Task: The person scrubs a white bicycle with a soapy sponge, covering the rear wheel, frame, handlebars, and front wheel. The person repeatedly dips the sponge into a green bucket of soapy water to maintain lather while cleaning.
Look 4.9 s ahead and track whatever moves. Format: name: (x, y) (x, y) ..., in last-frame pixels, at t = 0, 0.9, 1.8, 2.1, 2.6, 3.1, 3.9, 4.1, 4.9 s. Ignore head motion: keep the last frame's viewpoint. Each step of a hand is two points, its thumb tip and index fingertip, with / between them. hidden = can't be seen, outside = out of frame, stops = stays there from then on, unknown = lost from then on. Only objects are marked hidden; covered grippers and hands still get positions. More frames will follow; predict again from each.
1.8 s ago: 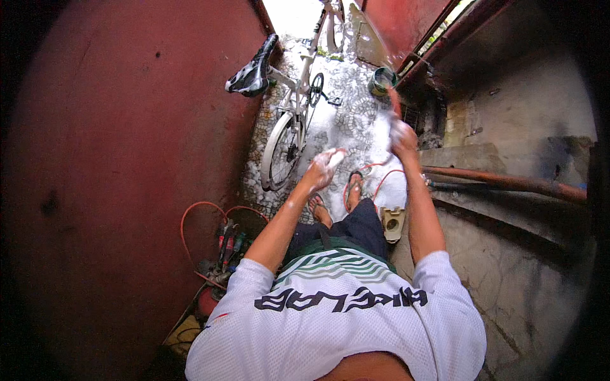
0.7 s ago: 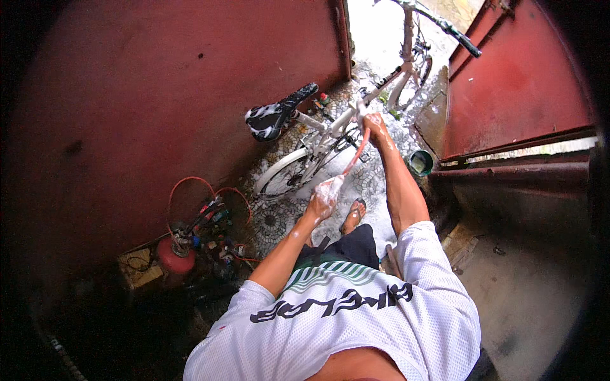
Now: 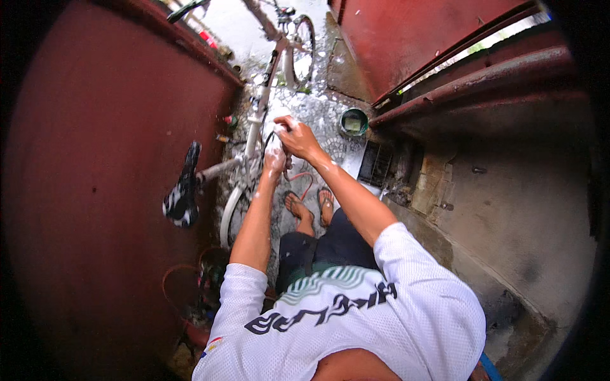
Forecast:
orange water hose: (297, 175) (315, 175) (230, 232) (222, 222) (227, 216) (216, 230) (231, 218) (235, 215) (258, 206)
soapy yellow sponge: (353, 124) hidden (190, 163) (187, 164) (169, 190) (178, 208) (179, 181) (182, 203) (366, 116)
left hand: (278, 141)/(288, 149) (269, 168)/(277, 174) (186, 255)/(187, 250) (176, 215)/(186, 210) (187, 205)/(188, 198) (176, 220)/(176, 214) (183, 212)/(184, 209) (186, 208)/(186, 203) (211, 213)/(219, 215)
right hand: (279, 131)/(278, 122) (365, 126)/(366, 124) (205, 156)/(186, 153) (193, 163)/(183, 156) (176, 194)/(166, 183) (188, 204)/(176, 201) (185, 185)/(178, 182) (189, 204)/(185, 198) (367, 109)/(369, 110)

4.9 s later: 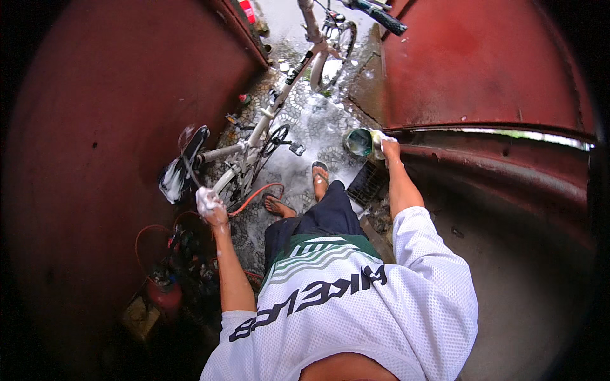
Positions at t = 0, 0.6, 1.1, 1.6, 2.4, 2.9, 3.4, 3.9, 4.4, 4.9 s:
orange water hose: (250, 198) (285, 141) (272, 144) (274, 142) (238, 176) (225, 221) (227, 221) (238, 195) (248, 194) (258, 191)
left hand: (204, 192)/(211, 195) (292, 163)/(293, 155) (274, 160)/(275, 156) (287, 162)/(289, 156) (212, 146)/(218, 143) (181, 128)/(182, 131) (174, 149)/(174, 152) (157, 149)/(161, 140) (168, 153)/(169, 153) (182, 166)/(165, 162)
right hand: (381, 137)/(382, 137) (274, 114)/(273, 116) (268, 132)/(272, 127) (257, 108)/(265, 104) (225, 140)/(228, 146) (190, 200)/(172, 195) (178, 210)/(168, 205) (179, 172)/(173, 162) (190, 167)/(190, 161) (206, 166)/(207, 161)

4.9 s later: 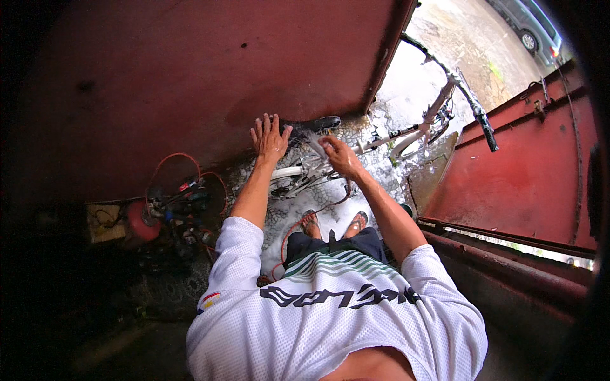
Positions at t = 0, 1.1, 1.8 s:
orange water hose: (347, 193) (334, 200) (326, 200)
left hand: (292, 130)/(277, 115) (263, 136)/(265, 140) (255, 134)/(268, 136)
right hand: (324, 145)/(323, 143) (316, 154)/(314, 150) (292, 156)/(289, 151)

